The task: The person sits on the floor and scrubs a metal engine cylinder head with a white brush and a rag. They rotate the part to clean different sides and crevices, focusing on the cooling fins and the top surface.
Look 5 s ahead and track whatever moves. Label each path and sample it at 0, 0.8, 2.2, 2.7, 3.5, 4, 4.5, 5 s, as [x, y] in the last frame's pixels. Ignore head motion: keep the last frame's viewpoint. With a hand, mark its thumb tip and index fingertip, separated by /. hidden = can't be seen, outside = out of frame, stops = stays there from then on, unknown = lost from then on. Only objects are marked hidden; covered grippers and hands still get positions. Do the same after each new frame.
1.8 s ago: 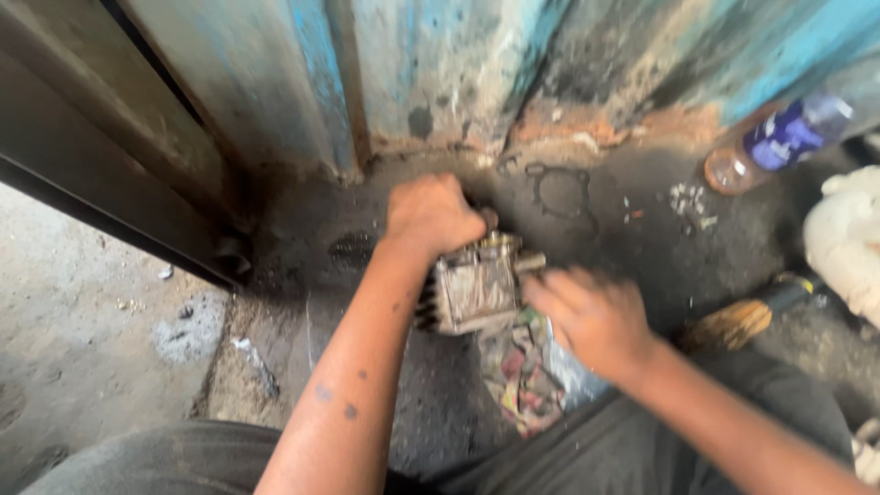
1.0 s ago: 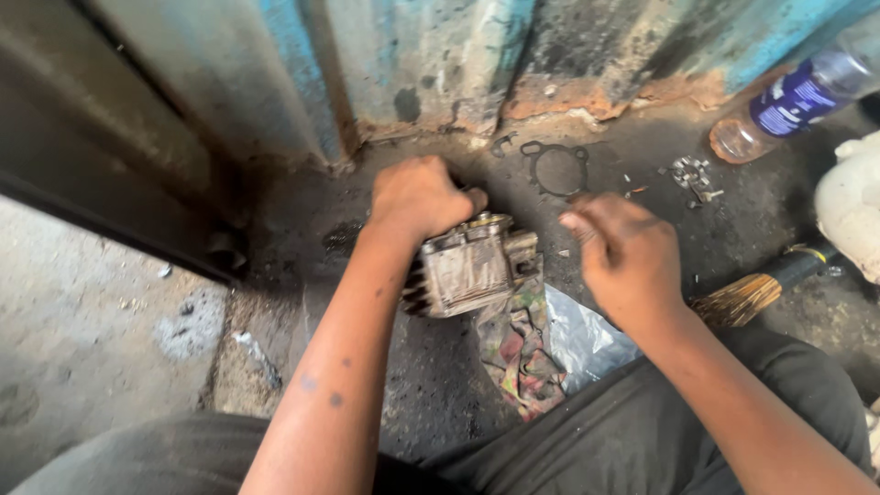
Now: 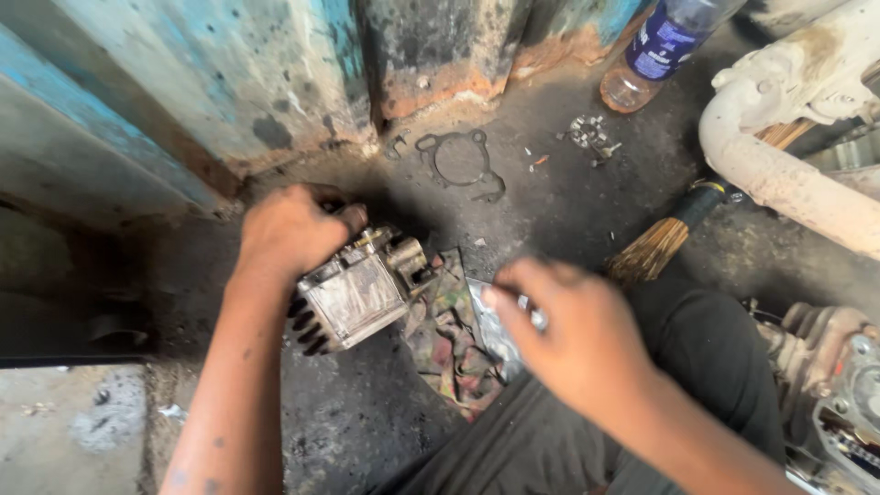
flat white scraping tool: [525, 307] [420, 266] [430, 243] [407, 244] [411, 241] [382, 251] [345, 301] [357, 294]
right hand: [484, 301]/[499, 290] [400, 274]/[425, 259] [418, 259]/[431, 236] [418, 271]/[410, 239] [422, 262]/[414, 233] [387, 274]/[383, 252] [371, 305]/[375, 299] [375, 306]/[380, 292]

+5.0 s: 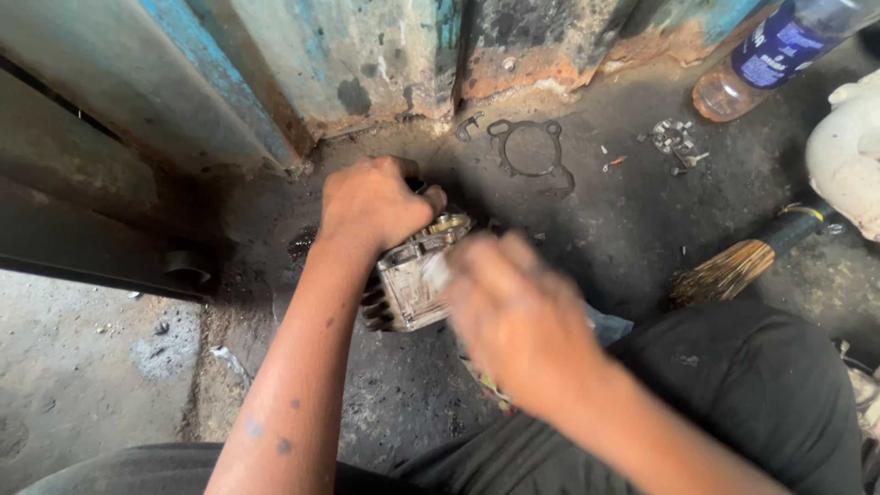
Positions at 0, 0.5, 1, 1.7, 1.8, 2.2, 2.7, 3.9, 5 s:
flat white scraping tool: [439, 272] [552, 228] [543, 329] [499, 282] [503, 283] [527, 280] hidden [511, 237] [514, 257]
dirty patterned rag: [490, 384] [490, 384] [490, 384] [503, 339] [506, 340] [510, 330] [542, 306] [530, 345] [530, 345]
right hand: [455, 286]/[462, 273] [528, 251]/[545, 204] [547, 330]/[545, 328] [496, 280]/[502, 272] [499, 279]/[504, 272] [528, 278]/[550, 270] [624, 261]/[624, 255] [512, 261]/[515, 222] [542, 274]/[533, 262]

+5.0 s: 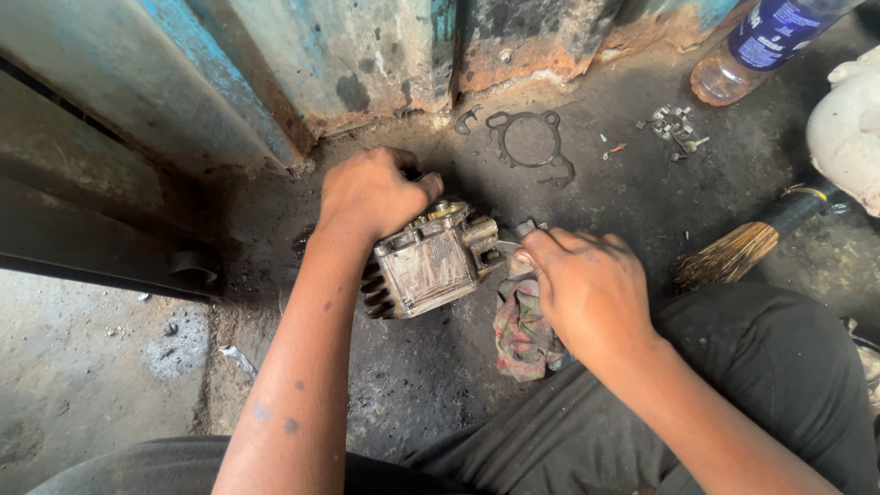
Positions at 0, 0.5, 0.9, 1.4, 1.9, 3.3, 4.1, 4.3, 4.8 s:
flat white scraping tool: [510, 246] [490, 258] [517, 246] [517, 251] [516, 255] [500, 241] hidden hidden hidden
dirty patterned rag: [524, 323] [524, 323] [524, 323] [524, 323] [524, 323] [524, 323] [554, 283] [552, 303] [561, 298]
right hand: [538, 262]/[529, 251] [513, 271]/[503, 256] [524, 237]/[536, 248] [485, 266]/[488, 259] [524, 249]/[528, 242] [516, 250]/[520, 250] [554, 208]/[552, 209] [547, 237]/[543, 231] [511, 272]/[489, 266]

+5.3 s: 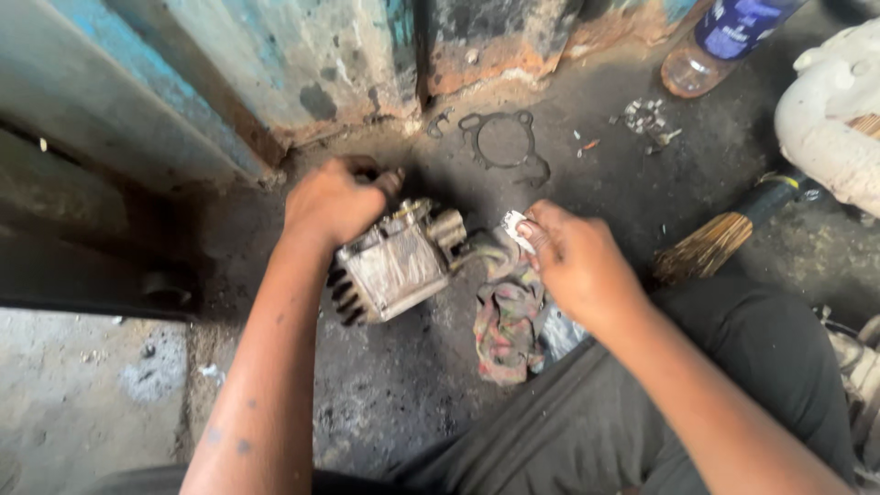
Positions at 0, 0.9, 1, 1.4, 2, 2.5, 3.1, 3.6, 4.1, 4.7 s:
flat white scraping tool: [520, 231] [475, 227] [531, 192] [468, 251] [507, 216] [529, 215] [594, 216] [536, 174] [491, 244] [562, 206]
left hand: [399, 177]/[371, 168] [384, 166]/[352, 170] [382, 171]/[351, 175] [386, 177]/[354, 188] [387, 172]/[347, 178] [384, 177]/[357, 179] [388, 172]/[354, 189] [388, 175]/[363, 181] [394, 177]/[349, 184] [394, 176]/[365, 183]
right hand: [526, 225]/[526, 212] [494, 220]/[489, 223] [527, 189]/[518, 199] [486, 257]/[487, 263] [490, 217]/[483, 226] [507, 240]/[500, 243] [589, 185]/[575, 197] [535, 205]/[524, 202] [510, 242]/[513, 236] [565, 206]/[556, 211]

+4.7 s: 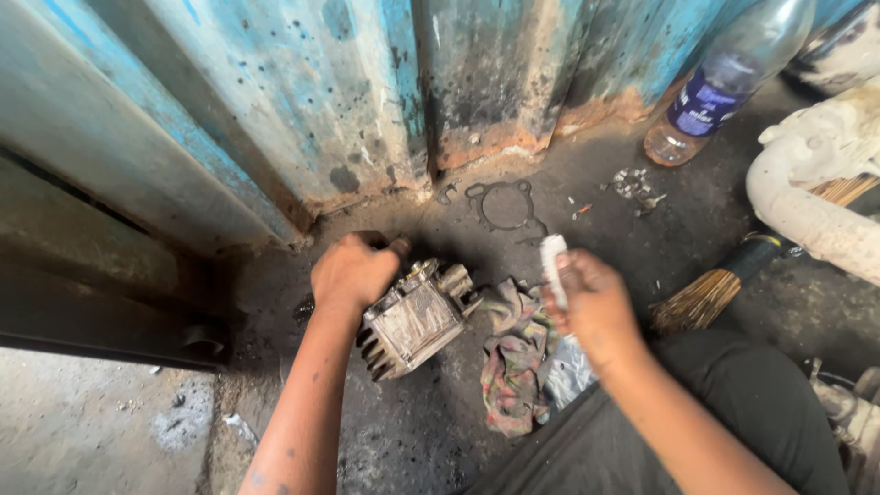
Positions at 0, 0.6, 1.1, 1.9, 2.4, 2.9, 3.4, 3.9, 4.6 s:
finned metal engine cylinder head: [413, 319] [421, 327] [432, 333] [441, 332] [457, 342] [454, 348] stops
flat white scraping tool: [555, 268] [481, 298] [480, 304] [486, 309] [550, 301] [477, 330] [497, 305] [455, 336] [575, 326]
left hand: [406, 244]/[380, 249] [412, 248]/[384, 248] [408, 254]/[389, 259] [412, 254]/[390, 262] [437, 264]/[411, 268] [431, 266]/[404, 270] [432, 264]/[407, 266] [438, 265]/[407, 265] [443, 262]/[408, 266]
right hand: [558, 268]/[551, 272] [486, 294]/[492, 297] [484, 294]/[478, 315] [487, 301]/[491, 319] [552, 322]/[539, 298] [511, 343]/[498, 333] [499, 296]/[507, 313] [464, 349]/[486, 349] [599, 327]/[593, 306]

